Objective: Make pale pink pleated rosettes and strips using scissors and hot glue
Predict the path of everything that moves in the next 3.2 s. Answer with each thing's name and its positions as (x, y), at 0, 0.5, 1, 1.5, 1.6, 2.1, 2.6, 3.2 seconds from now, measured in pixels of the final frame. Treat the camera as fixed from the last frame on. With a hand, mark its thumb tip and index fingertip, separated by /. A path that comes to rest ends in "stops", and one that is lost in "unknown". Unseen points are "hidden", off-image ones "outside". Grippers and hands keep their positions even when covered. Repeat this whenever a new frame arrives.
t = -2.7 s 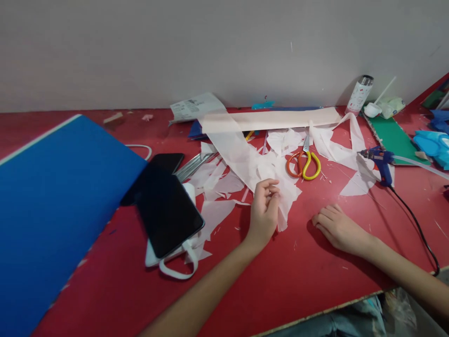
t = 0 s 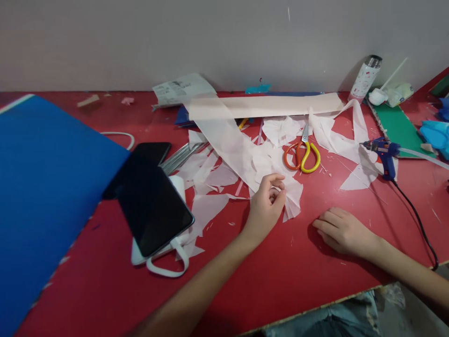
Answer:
pale pink pleated fabric piece: (293, 198) (292, 199) (297, 202) (306, 208) (307, 208) (306, 210) (303, 215) (308, 210)
left hand: (284, 192)/(283, 181) (284, 193)/(283, 181) (288, 196)/(287, 184) (295, 214)/(307, 210) (299, 218)/(311, 211) (307, 225)/(316, 203) (315, 233)/(310, 210) (315, 236)/(312, 213)
right hand: (320, 230)/(314, 230) (317, 227)/(317, 231) (317, 227)/(316, 226) (321, 219)/(311, 212) (321, 217)/(309, 207) (319, 216)/(308, 195) (299, 202)/(290, 190) (315, 188)/(305, 185)

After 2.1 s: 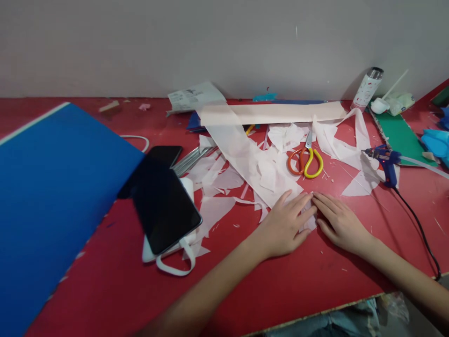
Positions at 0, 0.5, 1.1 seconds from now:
left hand: (309, 229)/(318, 207) (316, 238)/(313, 215) (316, 241)/(314, 218)
right hand: (321, 220)/(310, 200) (302, 206)/(294, 194) (318, 193)/(308, 190)

